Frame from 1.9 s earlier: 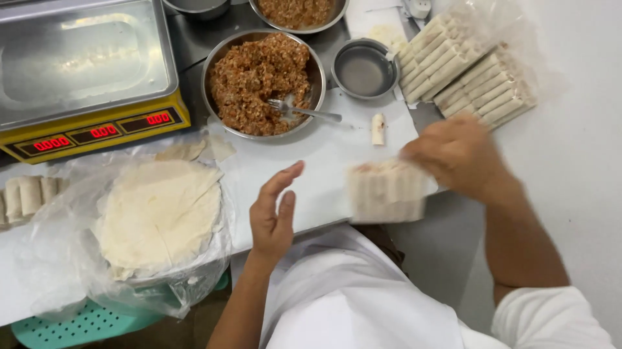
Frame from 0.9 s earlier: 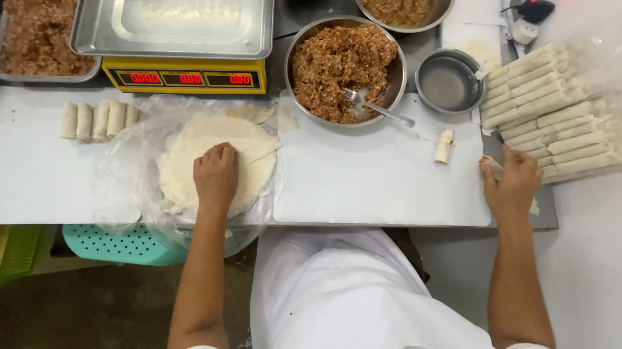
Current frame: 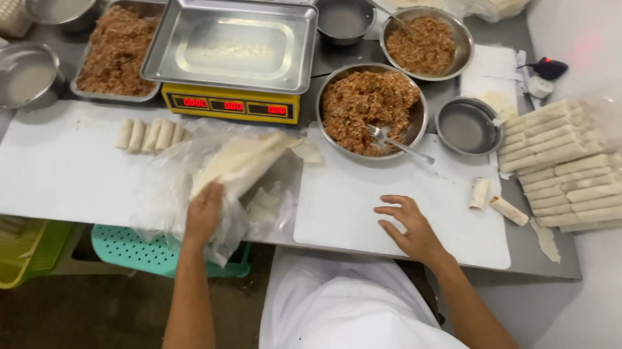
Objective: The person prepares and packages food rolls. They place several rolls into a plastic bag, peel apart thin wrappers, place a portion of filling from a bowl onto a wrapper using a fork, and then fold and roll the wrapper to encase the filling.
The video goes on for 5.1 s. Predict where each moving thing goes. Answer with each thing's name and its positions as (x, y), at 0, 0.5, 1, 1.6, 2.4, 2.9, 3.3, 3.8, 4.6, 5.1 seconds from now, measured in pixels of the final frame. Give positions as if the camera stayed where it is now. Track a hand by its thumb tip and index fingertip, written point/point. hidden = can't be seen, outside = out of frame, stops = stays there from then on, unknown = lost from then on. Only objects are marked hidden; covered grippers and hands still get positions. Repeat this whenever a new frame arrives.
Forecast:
thin stack of round wrappers: (241, 163) (248, 176) (246, 169) (373, 191) (378, 218) (374, 224) (275, 213) (308, 199) (416, 228) (395, 221)
thin pale wrapper: hidden hidden hidden hidden hidden (380, 208) (481, 192) (334, 199) (216, 160) (250, 175)
left hand: (218, 186)/(221, 181) (241, 181)/(245, 181) (198, 212)/(204, 211) (366, 209)/(363, 228) (353, 237)/(329, 203) (351, 220)/(345, 204) (258, 221)/(254, 215) (329, 223)/(324, 199) (247, 179)/(237, 136) (364, 242)/(362, 212)
right hand: (382, 223)/(374, 212) (277, 232)/(265, 212) (299, 215)/(313, 139) (380, 191)/(374, 211) (359, 240)/(367, 213) (428, 205)/(426, 206) (499, 195)/(511, 190) (338, 227)/(336, 210) (442, 242)/(455, 222) (426, 239)/(429, 226)

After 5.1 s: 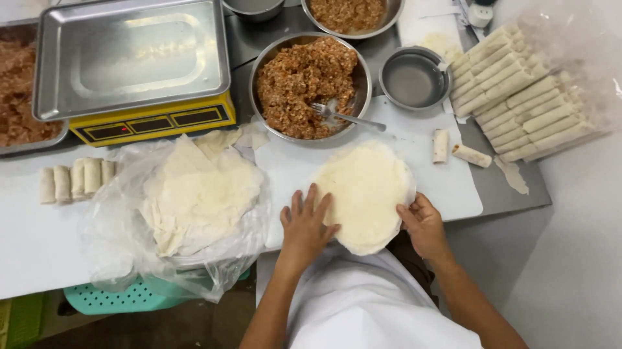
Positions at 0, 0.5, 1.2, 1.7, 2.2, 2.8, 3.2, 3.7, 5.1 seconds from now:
thin stack of round wrappers: (364, 197) (356, 186) (345, 193) (336, 202) (336, 215) (333, 233) (328, 219) (321, 231) (313, 214)
left hand: (338, 227)/(329, 197) (294, 229)/(290, 214) (329, 218)/(332, 211) (320, 205)/(302, 180) (303, 206)/(302, 202) (327, 209)/(330, 197) (310, 212)/(310, 204) (317, 203)/(319, 192) (294, 221)/(295, 219)
right hand: (400, 206)/(401, 192) (363, 220)/(357, 219) (348, 199)/(343, 193) (342, 185)/(342, 194) (380, 167)/(372, 172) (339, 221)/(339, 190) (335, 199)/(325, 195) (330, 211)/(341, 215) (335, 181)/(338, 183)

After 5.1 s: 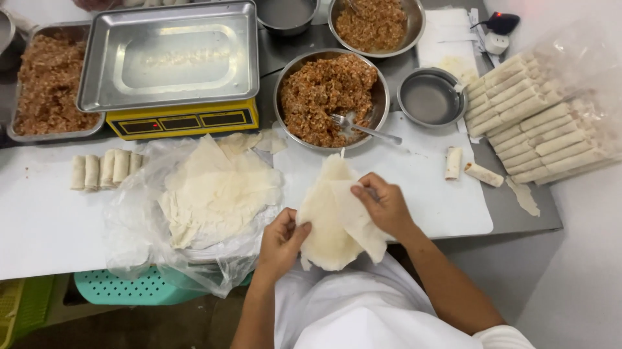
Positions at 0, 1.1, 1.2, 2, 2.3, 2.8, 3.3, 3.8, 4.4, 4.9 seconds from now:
thin stack of round wrappers: (330, 218) (332, 238) (328, 227) (217, 193) stops
thin pale wrapper: (362, 218) (366, 229) (359, 208) (399, 223) (363, 177) (379, 217) (358, 212) (357, 210) (349, 215) (346, 216)
left hand: (310, 224)/(311, 222) (328, 212)/(321, 204) (314, 206)/(310, 201) (359, 203)/(366, 172) (342, 213)/(353, 209) (342, 206)/(337, 177) (325, 233)/(321, 214) (328, 234)/(325, 217) (324, 243)/(319, 225) (326, 225)/(328, 214)
right hand: (352, 189)/(354, 191) (358, 191)/(352, 195) (368, 187)/(362, 191) (395, 185)/(390, 184) (405, 190)/(400, 186) (382, 193)/(378, 186) (338, 231)/(335, 213) (336, 223)/(333, 216) (344, 220)/(343, 211) (332, 227)/(334, 203)

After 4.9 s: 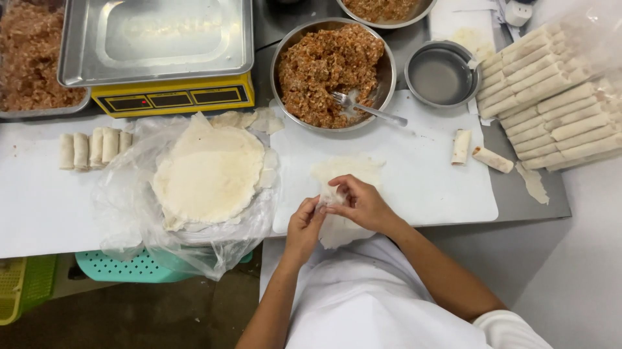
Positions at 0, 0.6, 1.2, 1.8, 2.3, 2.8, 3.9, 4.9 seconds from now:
metal fork: (370, 110) (370, 110) (370, 110) (370, 110) (370, 110) (370, 110) (370, 91) (390, 199)
thin pale wrapper: hidden hidden (325, 210) (288, 198) (210, 166) stops
thin pale wrapper: (345, 199) (334, 204) (344, 197) (444, 125) (343, 239) (364, 186) stops
left hand: (323, 208)/(326, 196) (319, 197)/(321, 189) (316, 201)/(321, 196) (249, 199)/(253, 197) (314, 208)/(317, 208) (344, 229)/(349, 221) (368, 232)/(380, 213) (361, 218)/(337, 176)
right hand: (329, 210)/(332, 185) (339, 184)/(341, 180) (351, 171)/(354, 169) (490, 117)/(504, 113) (317, 203)/(288, 170) (396, 208)/(396, 205) (386, 96)/(379, 98) (415, 200)/(407, 198)

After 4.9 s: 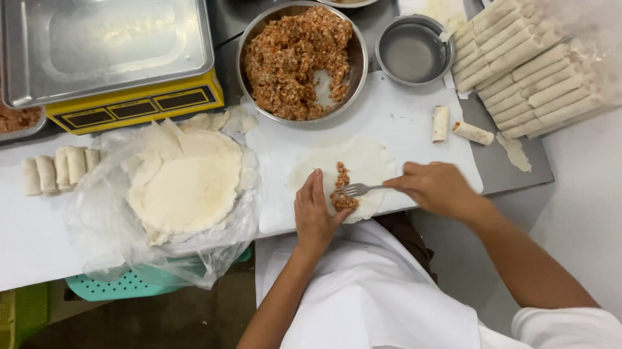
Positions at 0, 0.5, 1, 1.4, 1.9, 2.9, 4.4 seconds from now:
metal fork: (373, 187) (368, 162) (381, 138) (357, 87) stops
thin pale wrapper: (342, 178) (342, 178) (342, 178) (353, 172) (344, 173) (349, 167) (340, 182)
left hand: (349, 208)/(319, 169) (345, 215)/(308, 178) (349, 222)/(326, 192) (341, 179)/(340, 164) (337, 198)/(337, 190) (344, 201)/(351, 187) (341, 211)/(348, 199)
right hand: (399, 184)/(391, 184) (393, 160)/(386, 159) (403, 137)/(394, 137) (344, 142)/(337, 129) (356, 194)/(352, 187) (358, 197)/(350, 188) (358, 174)/(354, 143)

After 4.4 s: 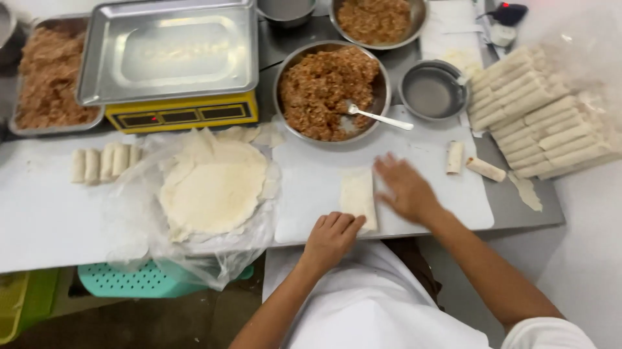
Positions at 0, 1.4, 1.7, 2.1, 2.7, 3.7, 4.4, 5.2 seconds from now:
thin pale wrapper: (358, 199) (360, 197) (358, 195) (357, 195) (360, 193) (359, 184) (375, 210) (386, 187)
left hand: (354, 229)/(362, 218) (355, 219)/(354, 209) (354, 216)/(355, 211) (352, 205)/(353, 203) (359, 212)/(361, 206) (352, 194)/(355, 181) (366, 213)/(369, 202) (371, 176)/(390, 164)
right hand: (373, 195)/(372, 166) (367, 220)/(364, 214) (364, 215)/(362, 210) (366, 211)/(365, 207) (365, 213)/(361, 205) (367, 192)/(365, 184) (383, 210)/(382, 201) (386, 194)/(392, 180)

